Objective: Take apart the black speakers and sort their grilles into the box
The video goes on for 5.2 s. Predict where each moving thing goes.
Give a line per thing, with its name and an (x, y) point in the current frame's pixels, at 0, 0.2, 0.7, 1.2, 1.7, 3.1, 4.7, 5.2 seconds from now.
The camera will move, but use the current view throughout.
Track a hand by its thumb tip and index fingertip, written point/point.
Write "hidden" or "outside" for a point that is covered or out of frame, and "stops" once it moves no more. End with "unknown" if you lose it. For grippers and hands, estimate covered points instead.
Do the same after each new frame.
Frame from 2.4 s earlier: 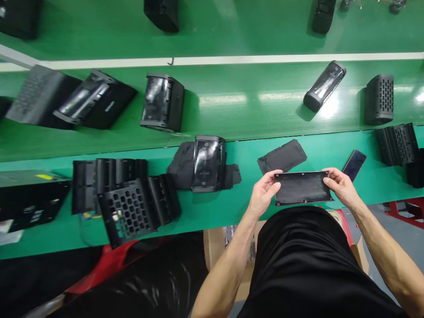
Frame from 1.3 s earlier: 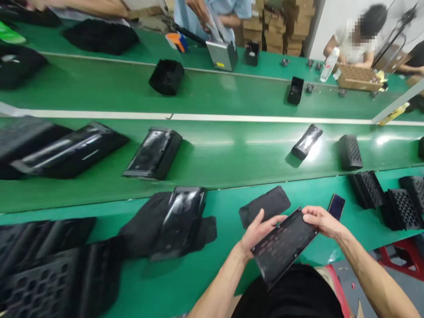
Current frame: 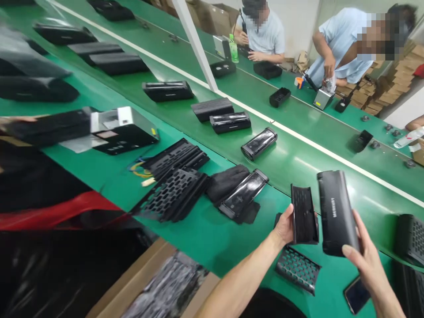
black speaker body: (338, 213) (328, 230) (328, 241) (338, 232) (348, 265) (360, 267) (337, 275) (347, 223)
black honeycomb grille: (304, 215) (305, 228) (306, 236) hidden hidden (359, 298) (335, 293) (349, 226)
left hand: (291, 205)/(312, 209) (301, 217)/(322, 220) (311, 232)/(332, 227) (323, 226)/(325, 205) (316, 251)/(329, 201) (313, 247)/(325, 241) (307, 256)/(306, 230) (312, 203)/(308, 203)
right hand: (343, 243)/(352, 214) (330, 263)/(345, 224) (334, 270)/(347, 228) (333, 264)/(370, 247) (353, 296)/(375, 263) (333, 287)/(369, 247) (346, 300)/(355, 267) (365, 238)/(358, 237)

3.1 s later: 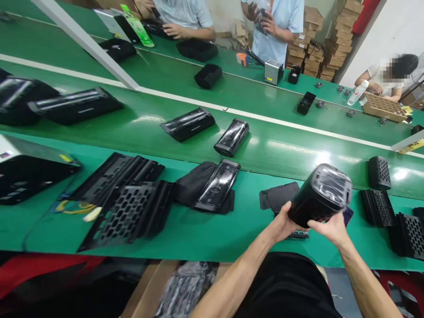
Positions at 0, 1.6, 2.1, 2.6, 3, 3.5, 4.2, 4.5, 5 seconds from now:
black speaker body: (321, 196) (308, 211) (315, 176) (342, 159) stops
black honeycomb grille: (321, 215) (310, 217) (319, 174) (345, 158) stops
black mesh fabric sheet: (282, 196) (282, 196) (282, 196) (282, 196) (283, 198) (291, 197) (297, 229) (294, 227) (297, 226)
left hand: (288, 201)/(300, 195) (286, 209)/(284, 194) (283, 170)/(282, 172) (267, 210)/(266, 213) (269, 206)/(269, 207) (277, 199)/(280, 200) (287, 226)/(288, 225) (280, 222)/(281, 210) (285, 220)/(281, 216)
right hand: (307, 219)/(330, 183) (321, 226)/(328, 204) (331, 182)/(329, 185) (327, 189)/(328, 191) (293, 195)/(294, 198) (303, 193)/(310, 198) (306, 230)/(308, 222) (307, 227)/(311, 217) (307, 221)/(308, 219)

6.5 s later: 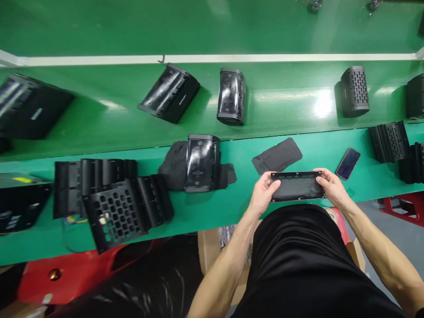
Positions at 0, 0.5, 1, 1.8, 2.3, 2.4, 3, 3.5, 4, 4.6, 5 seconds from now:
left hand: (281, 181)/(277, 176) (278, 179)/(279, 175) (279, 187)/(278, 172) (278, 190)/(279, 173) (280, 190)/(279, 173) (280, 192)/(278, 174) (278, 192)/(277, 174) (276, 183)/(276, 174) (276, 183)/(276, 175) (274, 181)/(277, 175) (274, 179)/(277, 176)
right hand: (315, 178)/(313, 172) (317, 176)/(316, 171) (316, 176)/(315, 172) (318, 173)/(317, 171) (317, 171)/(317, 169) (317, 171)/(316, 169) (321, 171)/(320, 173) (316, 169)/(316, 173) (314, 165)/(316, 170) stops

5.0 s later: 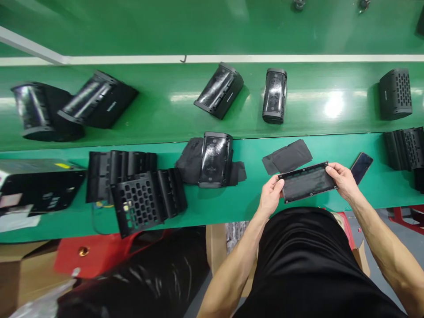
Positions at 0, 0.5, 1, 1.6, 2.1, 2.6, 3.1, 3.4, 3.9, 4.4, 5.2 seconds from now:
black honeycomb grille: (307, 183) (302, 179) (302, 176) (291, 179) (285, 180) (284, 181) (272, 174) (248, 169) (245, 169) (275, 170) (274, 160)
black speaker body: (275, 95) (275, 95) (275, 95) (275, 95) (275, 95) (275, 95) (275, 95) (280, 93) (328, 98) (288, 183) (276, 171)
black mesh fabric sheet: (307, 184) (302, 179) (302, 177) (291, 179) (285, 180) (284, 181) (272, 174) (248, 169) (245, 169) hidden hidden
left hand: (285, 179)/(287, 176) (282, 178)/(283, 174) (276, 175)/(281, 176) (293, 162)/(289, 167) (285, 161)/(278, 168) (284, 156)/(277, 167) (261, 157)/(289, 166) (232, 156)/(264, 157) (222, 159)/(256, 149) (254, 165)/(295, 150) (265, 150)/(297, 137)
right hand: (325, 168)/(326, 169) (329, 171)/(323, 169) (325, 164)/(321, 162) (304, 156)/(305, 157) (295, 157)/(297, 159) (292, 158)/(294, 159) (288, 131)/(289, 135) (284, 99)/(290, 102) (356, 107)/(323, 106) (302, 177)/(319, 122) (296, 181)/(311, 127)

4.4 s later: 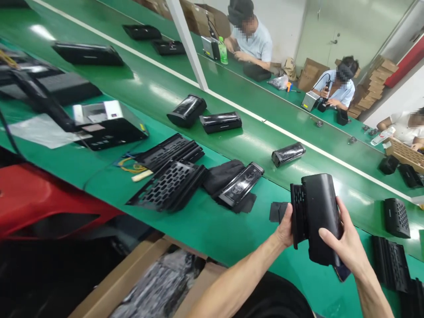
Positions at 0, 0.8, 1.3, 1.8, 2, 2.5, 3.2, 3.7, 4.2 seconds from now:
black honeycomb grille: (299, 215) (300, 207) hidden hidden hidden hidden hidden hidden (309, 301)
black speaker body: (323, 218) (315, 209) (319, 200) (326, 221) (328, 222) (329, 225) (323, 239) (323, 256) (316, 279)
left hand: (290, 203)/(316, 208) (300, 197)/(319, 199) (307, 193)/(318, 193) (305, 203)/(314, 177) (304, 202)/(312, 181) (308, 220)/(308, 191) (304, 244)/(306, 206) (295, 256)/(297, 222) (290, 276)/(291, 245)
right hand: (321, 225)/(337, 197) (315, 228)/(333, 197) (316, 228)/(340, 213) (338, 253)/(346, 225) (343, 252)/(349, 223) (344, 246)/(352, 224) (328, 269)/(328, 230) (331, 288)/(338, 255) (329, 317)/(331, 286)

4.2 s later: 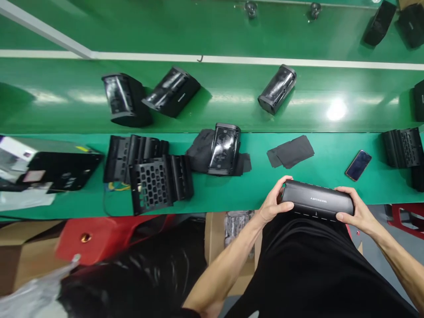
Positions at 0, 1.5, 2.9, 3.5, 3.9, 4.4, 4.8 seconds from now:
black honeycomb grille: (314, 216) (316, 189) (368, 89) stops
black speaker body: (316, 201) (316, 185) (363, 91) stops
black honeycomb grille: hidden hidden (396, 145) (307, 181) (307, 185) stops
black mesh fabric sheet: (294, 151) (294, 151) (294, 151) (294, 151) (293, 151) (297, 153) (305, 178)
left hand: (293, 205)/(292, 179) (294, 187)/(292, 176) (283, 164)/(279, 169) (277, 169)/(278, 169) (278, 160)/(279, 156) (283, 154)/(282, 148) (301, 173)/(301, 172)
right hand: (337, 214)/(338, 192) (331, 193)/(328, 188) (398, 152)/(395, 151) (316, 192)/(314, 194) (288, 158)/(290, 159) (310, 151)/(310, 157) (320, 169)/(319, 175)

